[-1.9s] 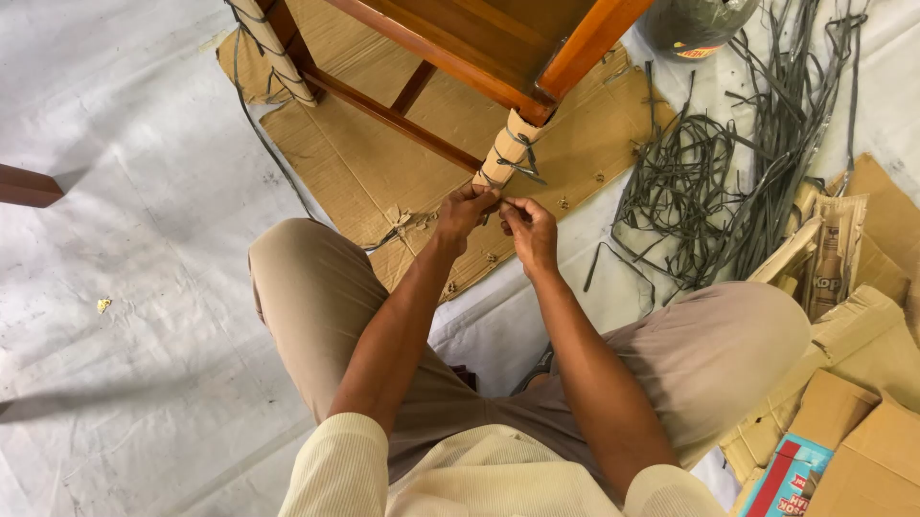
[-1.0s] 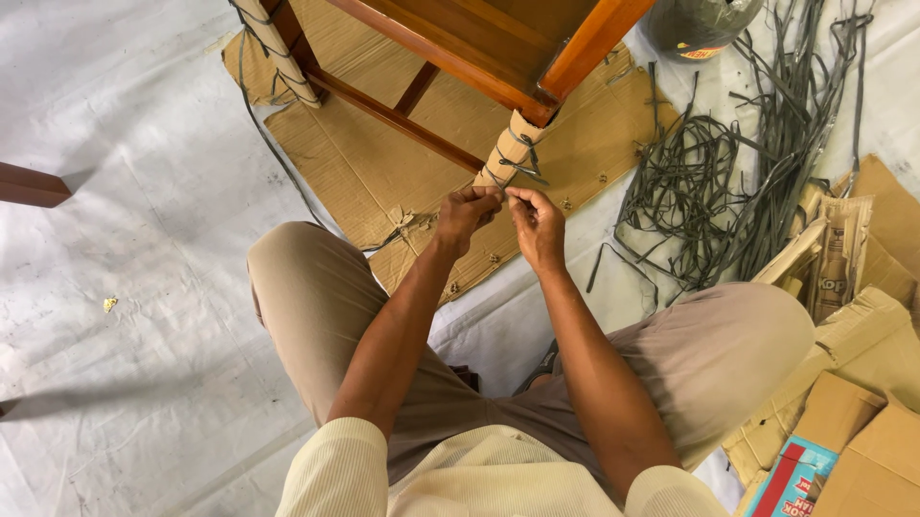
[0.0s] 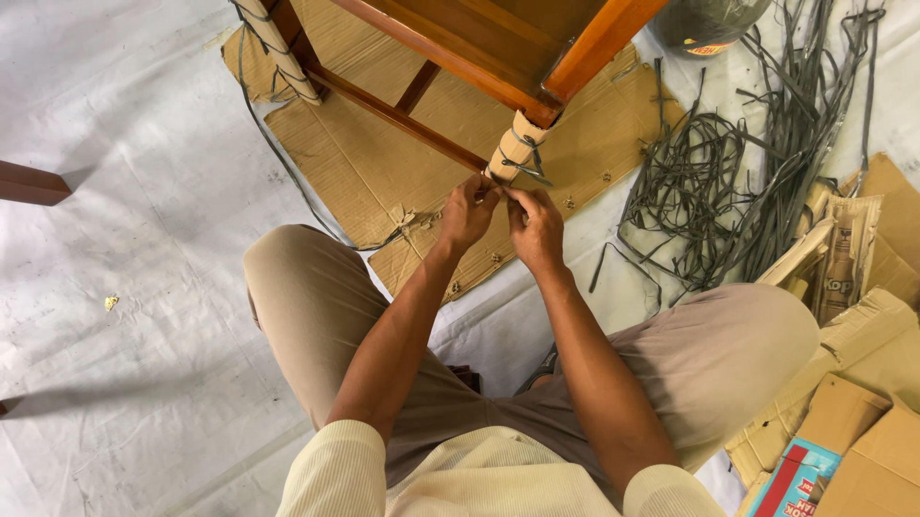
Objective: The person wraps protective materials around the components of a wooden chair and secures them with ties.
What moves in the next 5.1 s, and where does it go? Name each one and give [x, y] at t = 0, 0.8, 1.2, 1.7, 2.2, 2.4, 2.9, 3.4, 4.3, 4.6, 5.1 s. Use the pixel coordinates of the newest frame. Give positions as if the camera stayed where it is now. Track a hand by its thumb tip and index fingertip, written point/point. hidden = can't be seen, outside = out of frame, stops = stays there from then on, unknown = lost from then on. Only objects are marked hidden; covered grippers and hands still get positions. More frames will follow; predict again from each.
left hand: [497, 190]/[494, 187] [482, 178]/[495, 187] [498, 187]/[499, 192] [499, 199]/[500, 187] [500, 199]/[498, 192] [497, 197]/[493, 195] [491, 197]/[491, 195] [492, 199]/[501, 185] [504, 194]/[501, 194] [498, 190]/[499, 191] [496, 191]/[495, 189]
right hand: [512, 201]/[507, 187] [510, 192]/[514, 187] [512, 189]/[517, 184] [514, 196]/[511, 188] [526, 189]/[531, 187] [529, 182]/[543, 181] [533, 169]/[543, 175] [524, 192]/[521, 185] [509, 194]/[512, 186] stops

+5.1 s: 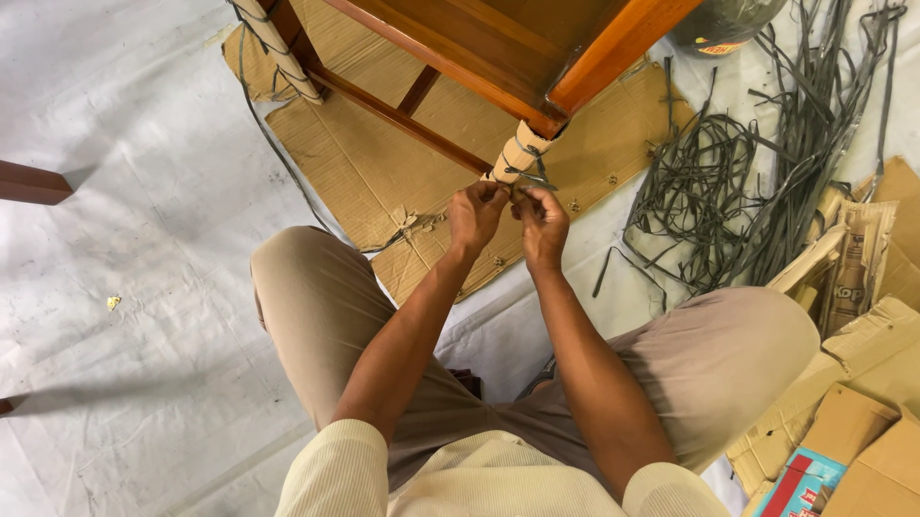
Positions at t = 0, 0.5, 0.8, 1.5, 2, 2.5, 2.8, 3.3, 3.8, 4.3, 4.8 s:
black rubber tie strip: hidden hidden hidden hidden hidden hidden hidden hidden hidden [647, 203] [590, 191]
left hand: [503, 189]/[502, 188] [504, 190]/[502, 188] [502, 190]/[502, 190] [505, 195]/[506, 188] [502, 195]/[503, 188] [503, 197]/[502, 189] [500, 197]/[499, 191] [518, 224]/[515, 220] [533, 264]/[532, 257] [534, 267]/[535, 261] [526, 235]/[523, 232]
right hand: [518, 195]/[519, 190] [517, 193]/[517, 186] [512, 197]/[514, 188] [515, 196]/[510, 194] [513, 199]/[512, 194] [522, 189]/[530, 192] [520, 194]/[524, 195] [523, 203]/[524, 201] [578, 227]/[588, 221] [622, 223]/[632, 211] [548, 227]/[549, 211]

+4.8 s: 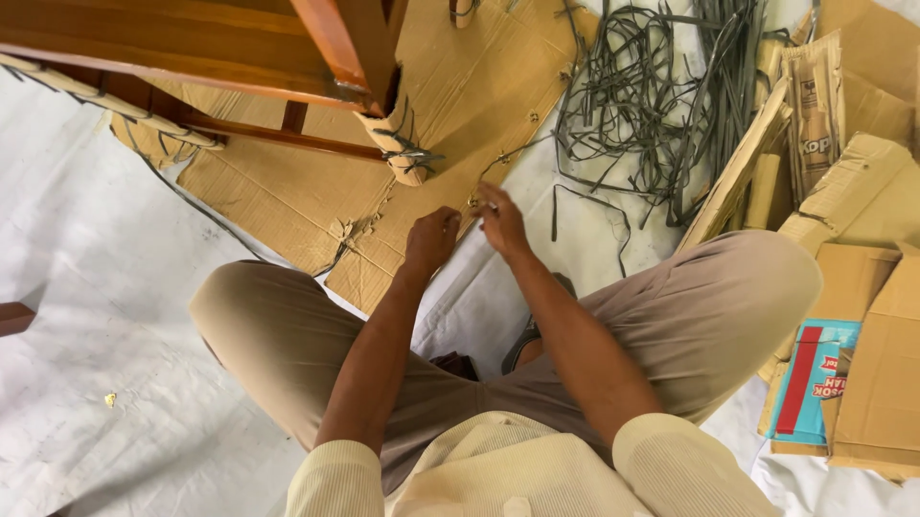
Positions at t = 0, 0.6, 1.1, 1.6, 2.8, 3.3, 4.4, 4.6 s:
black rubber tie strip: [510, 152] [473, 184] [480, 205] [452, 177] [388, 174] [403, 174] [428, 186] [426, 190]
left hand: [458, 218]/[457, 215] [450, 216]/[444, 218] [458, 238]/[454, 236] [394, 190]/[380, 180] [371, 179]/[370, 177] [390, 183]/[388, 189] [408, 195]/[411, 197] [411, 194]/[414, 200]
right hand: [481, 201]/[478, 185] [458, 231]/[451, 231] [480, 178]/[473, 181] [473, 163]/[464, 159] [443, 150]/[435, 141] [464, 146]/[457, 136] [435, 203]/[440, 209] [426, 212]/[433, 216]

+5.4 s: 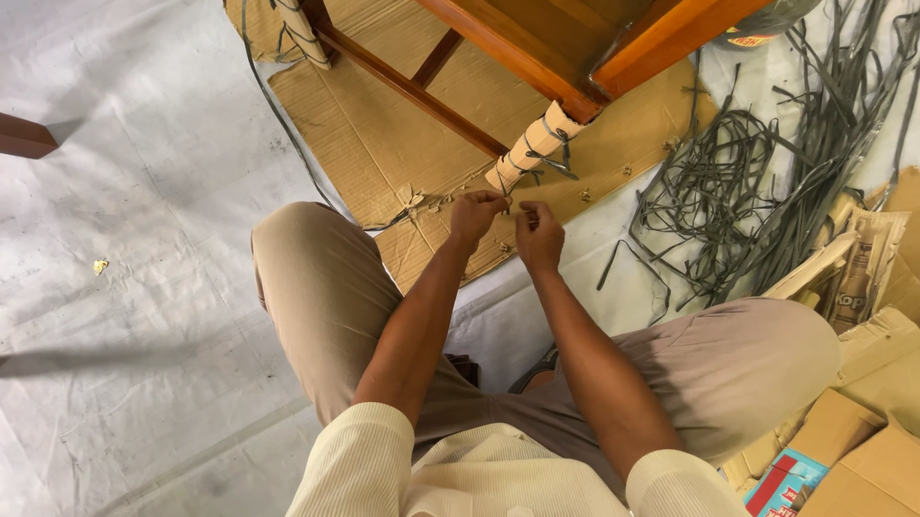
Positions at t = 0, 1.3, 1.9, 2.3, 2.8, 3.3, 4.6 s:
left hand: [507, 200]/[506, 204] [506, 194]/[501, 196] [501, 186]/[502, 191] [502, 191]/[500, 190] [505, 198]/[499, 197] [484, 179]/[497, 188] [504, 195]/[501, 194]
right hand: [521, 210]/[523, 204] [512, 196]/[513, 192] [513, 190]/[518, 187] [513, 192]/[512, 187] [515, 195]/[514, 185] [510, 192]/[512, 189] [518, 193]/[524, 192]

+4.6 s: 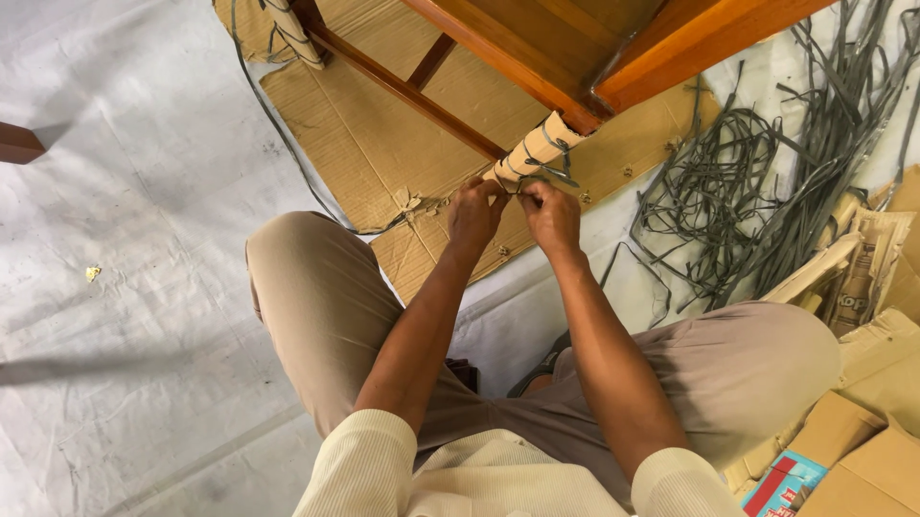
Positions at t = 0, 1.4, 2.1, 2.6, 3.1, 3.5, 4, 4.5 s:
black rubber tie strip: [507, 188] [512, 187] [513, 190] [517, 182] [509, 167] stops
black rubber tie strip: hidden hidden hidden hidden hidden hidden [633, 221] [633, 198]
left hand: [506, 196]/[503, 195] [502, 191]/[505, 186] [497, 192]/[506, 188] [509, 202]/[508, 184] [521, 227]/[524, 213] [531, 240]/[533, 229] [537, 252]/[538, 243] [542, 240]/[540, 234]
right hand: [521, 195]/[526, 194] [537, 174]/[541, 172] [524, 197]/[519, 195] [558, 180]/[554, 173] [564, 208]/[559, 202] [588, 226]/[587, 221] [642, 237]/[655, 228] [591, 233]/[598, 218]

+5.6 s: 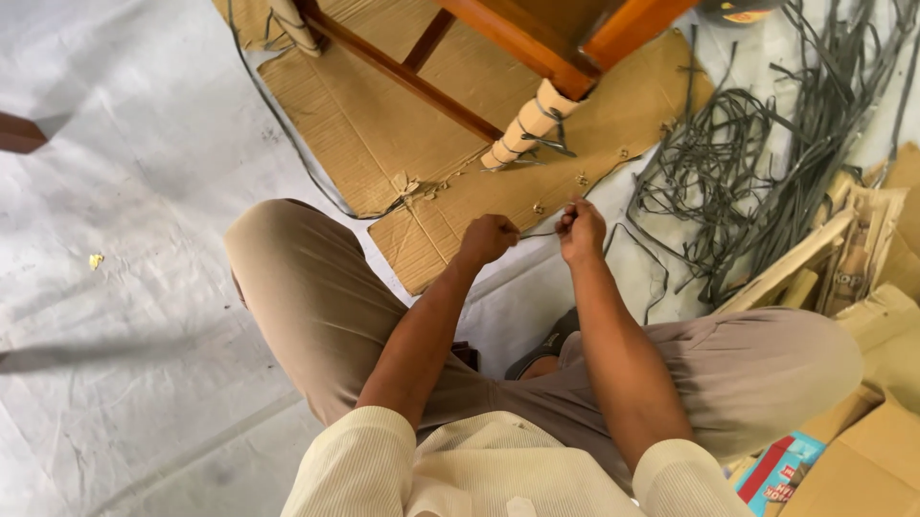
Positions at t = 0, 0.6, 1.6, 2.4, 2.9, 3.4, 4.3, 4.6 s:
black rubber tie strip: [582, 195] [489, 165] [499, 175] [509, 191] [508, 188] [513, 190] [512, 187] [509, 183]
left hand: [516, 238]/[515, 234] [482, 169]/[472, 137] [483, 176]/[485, 163] [508, 186]/[504, 190] [514, 194]/[511, 197] [515, 197]/[510, 203] [510, 194]/[508, 192] [506, 184]/[506, 185]
right hand: [580, 199]/[571, 195] [550, 176]/[546, 174] [530, 174]/[532, 174] [513, 208]/[512, 207] [493, 226]/[492, 218] [516, 187]/[520, 184] [521, 197]/[511, 180] [519, 199]/[510, 187]

